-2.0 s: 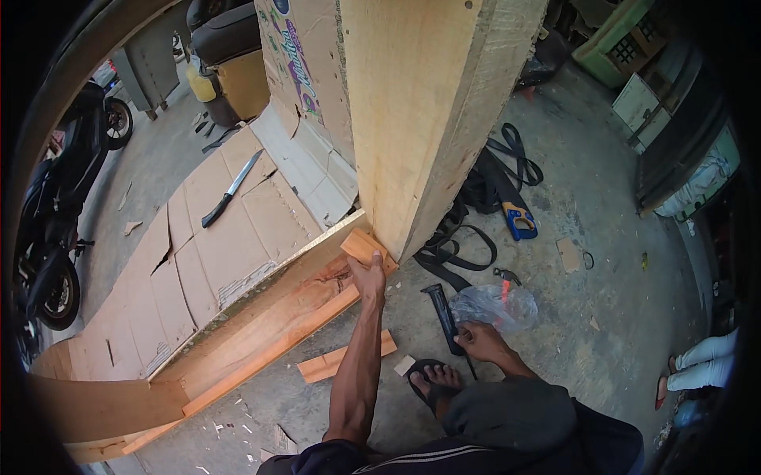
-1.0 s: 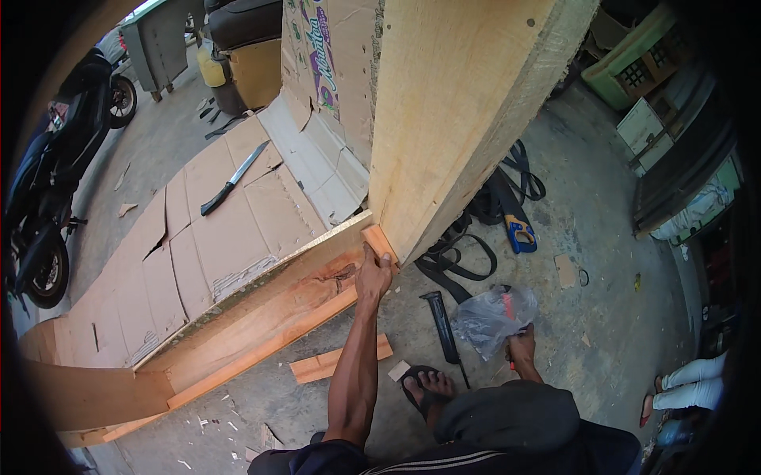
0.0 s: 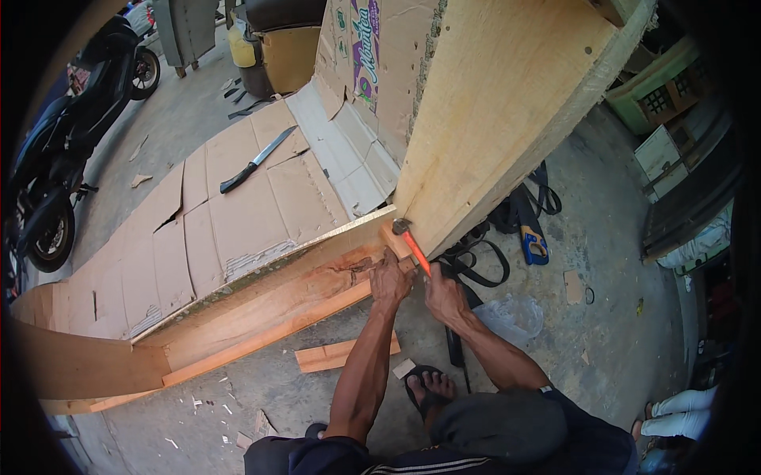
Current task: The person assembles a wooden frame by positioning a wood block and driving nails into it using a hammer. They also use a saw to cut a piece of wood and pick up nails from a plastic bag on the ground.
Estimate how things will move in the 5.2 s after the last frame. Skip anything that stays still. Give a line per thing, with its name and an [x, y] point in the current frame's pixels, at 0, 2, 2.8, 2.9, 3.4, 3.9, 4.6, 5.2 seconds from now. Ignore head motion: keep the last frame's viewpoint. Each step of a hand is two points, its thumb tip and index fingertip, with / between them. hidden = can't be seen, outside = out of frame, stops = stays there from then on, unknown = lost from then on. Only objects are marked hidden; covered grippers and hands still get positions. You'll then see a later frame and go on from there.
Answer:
orange-handled claw hammer: [415, 248] [397, 257] [385, 276] [375, 277] [438, 328] [438, 335] stops
clear plastic bag of nails: [511, 321] [511, 321] [511, 321] [511, 321] [511, 321] [487, 336] stops
small bunch of metal nails: hidden hidden hidden hidden hidden hidden [522, 317] [474, 325]
left hand: [415, 270]/[387, 249] [411, 274]/[387, 258] [411, 309]/[410, 302] [414, 311]/[412, 306] [385, 321]/[385, 317] [392, 320]/[393, 316] [438, 307]/[439, 305] [465, 309]/[476, 304]
right hand: [426, 276]/[432, 267] [417, 278]/[425, 272] [407, 276]/[410, 264] [401, 279]/[403, 267] [438, 341]/[441, 340] [490, 342]/[492, 336] [527, 321]/[529, 325] [488, 330]/[484, 321]

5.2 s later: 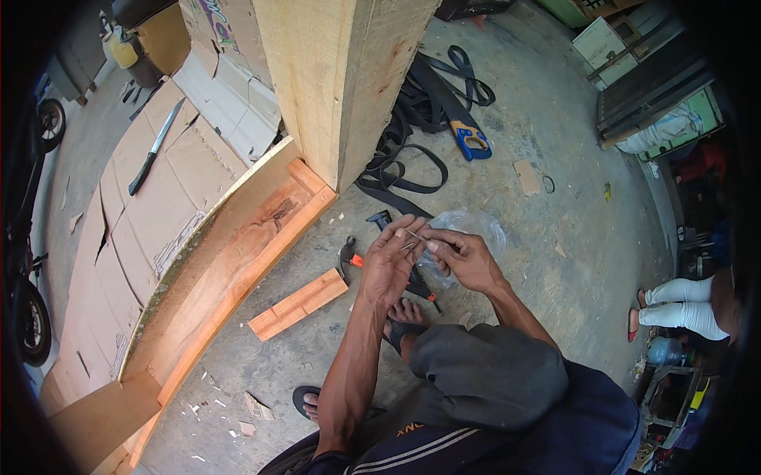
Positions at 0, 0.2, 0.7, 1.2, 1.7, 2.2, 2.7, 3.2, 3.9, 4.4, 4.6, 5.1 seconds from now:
orange-handled claw hammer: [359, 261] [359, 261] [359, 261] [359, 261] [359, 261] [361, 270] [357, 219] [200, 236] [226, 241] [240, 247] [187, 241] [256, 247]
small bunch of metal nails: [415, 239] [419, 242] [401, 258] [380, 242] hidden hidden hidden hidden hidden hidden hidden hidden
left hand: [399, 223]/[411, 215] [404, 226]/[414, 220] [387, 238]/[395, 231] [363, 231]/[367, 227] [304, 175]/[305, 181] [295, 190]/[296, 196] [302, 189]/[302, 192] [302, 187]/[302, 193] [306, 179]/[303, 192] [344, 191]/[321, 185] [357, 194]/[333, 181] [368, 182]/[341, 171]
right hand: [433, 240]/[427, 231] [434, 247]/[427, 227] [411, 260]/[402, 246] [429, 248]/[423, 239] [468, 249]/[467, 238] [412, 287]/[408, 270] [445, 233]/[436, 222] [295, 202]/[269, 183] [303, 181]/[278, 178] [301, 182]/[278, 178] [258, 211]/[239, 200] [315, 183]/[300, 172]

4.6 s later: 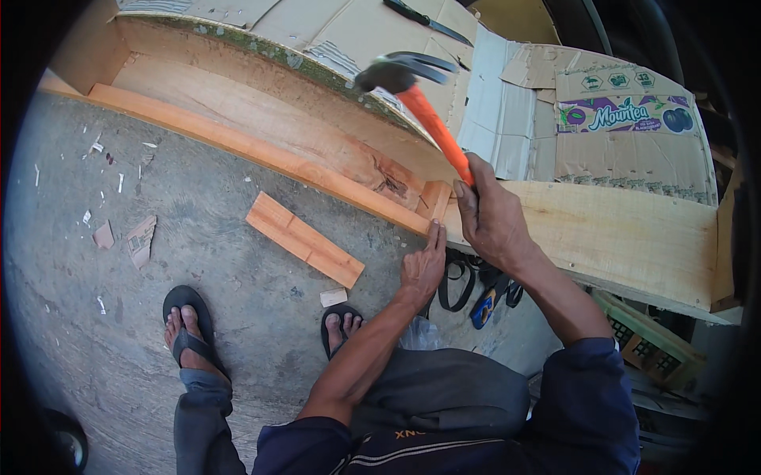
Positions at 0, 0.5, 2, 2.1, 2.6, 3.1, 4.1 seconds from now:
orange-handled claw hammer: [435, 128] [430, 212] [395, 151] [523, 145] [410, 209] [399, 181] [503, 249]
left hand: [430, 251]/[432, 223] [440, 254]/[440, 226] [440, 246]/[436, 219] [441, 250]/[435, 223] [443, 249]/[441, 222] [446, 258]/[446, 235] [389, 250]/[402, 260]
right hand: [452, 197]/[454, 170] [467, 233]/[469, 212] [450, 194]/[454, 175] [459, 196]/[465, 174] [447, 216]/[454, 199] [452, 224]/[458, 208] [417, 286]/[423, 288]

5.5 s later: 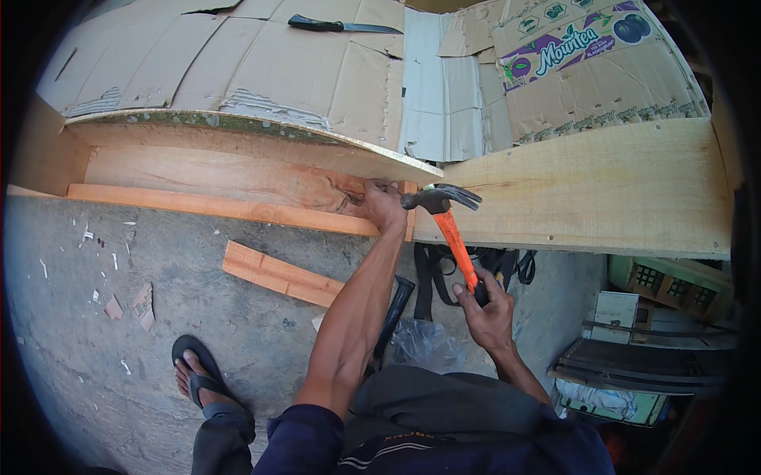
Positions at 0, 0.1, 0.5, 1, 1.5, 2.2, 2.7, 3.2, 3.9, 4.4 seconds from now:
orange-handled claw hammer: [455, 243] [458, 240] [436, 212] [397, 175] [392, 176] [377, 159] [384, 178] [375, 122] [417, 143] [373, 182]
left hand: [395, 177]/[387, 179] [391, 176]/[382, 178] [394, 186]/[388, 185] [394, 189]/[376, 185] [394, 183]/[364, 186] [394, 193]/[371, 192] [419, 227]/[407, 195] [425, 283]/[417, 251] [431, 303]/[433, 300] [427, 313]/[430, 308]
right hand: [459, 283]/[469, 266] [459, 282]/[470, 263] [460, 254]/[466, 235] [439, 201]/[435, 179] [437, 201]/[428, 178] [432, 194]/[421, 166] [430, 197]/[422, 169] [414, 175]/[409, 151] [437, 185]/[437, 160] [425, 190]/[422, 170]

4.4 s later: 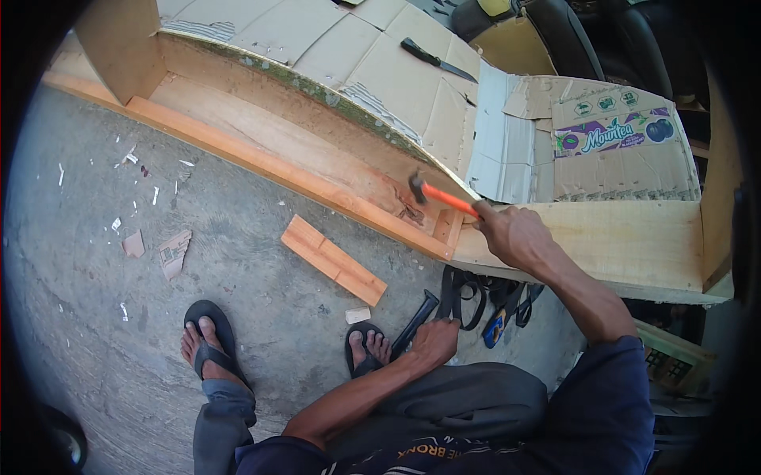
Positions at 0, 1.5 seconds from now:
orange-handled claw hammer: [448, 199] [462, 219]
left hand: [448, 326]/[450, 323] [418, 335]/[419, 332]
right hand: [490, 217]/[490, 201] [486, 235]/[483, 223]

